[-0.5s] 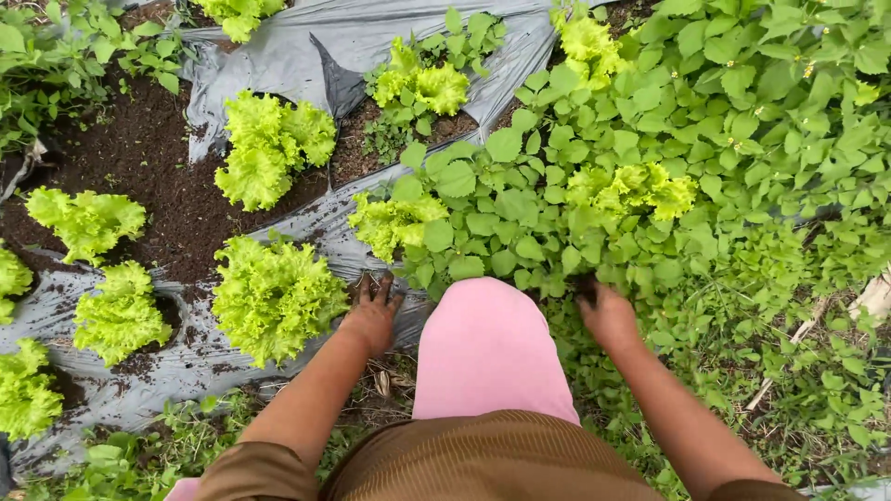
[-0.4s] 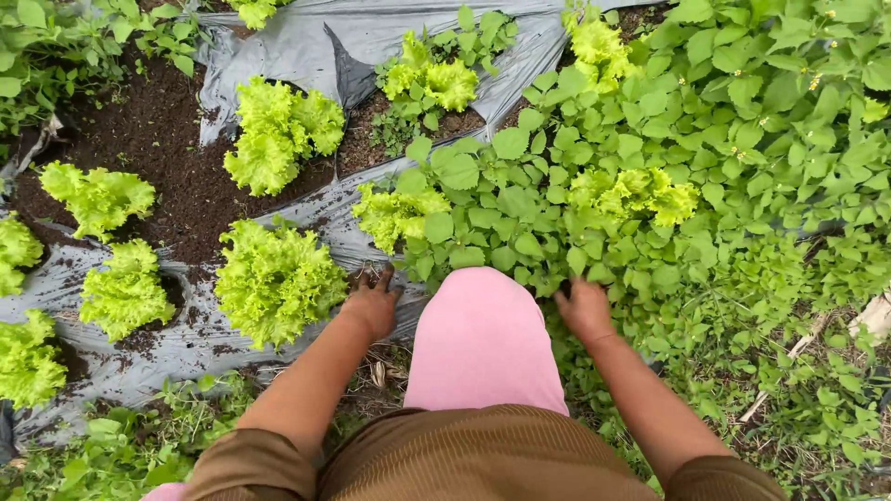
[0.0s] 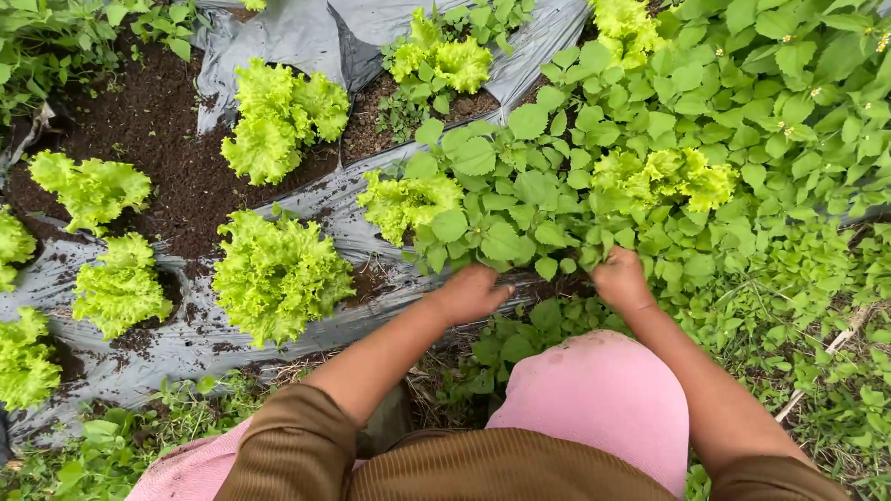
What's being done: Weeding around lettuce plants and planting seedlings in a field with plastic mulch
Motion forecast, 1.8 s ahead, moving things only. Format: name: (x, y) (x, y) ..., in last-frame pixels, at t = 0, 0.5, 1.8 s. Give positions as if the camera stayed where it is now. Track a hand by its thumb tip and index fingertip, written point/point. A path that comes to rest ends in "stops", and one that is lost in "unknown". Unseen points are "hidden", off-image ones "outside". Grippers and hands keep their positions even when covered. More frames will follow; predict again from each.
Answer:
left hand: (509, 289)/(493, 295) (493, 252)/(485, 203) (489, 253)/(482, 202)
right hand: (581, 254)/(590, 245) (578, 242)/(587, 226) (562, 248)/(546, 221)

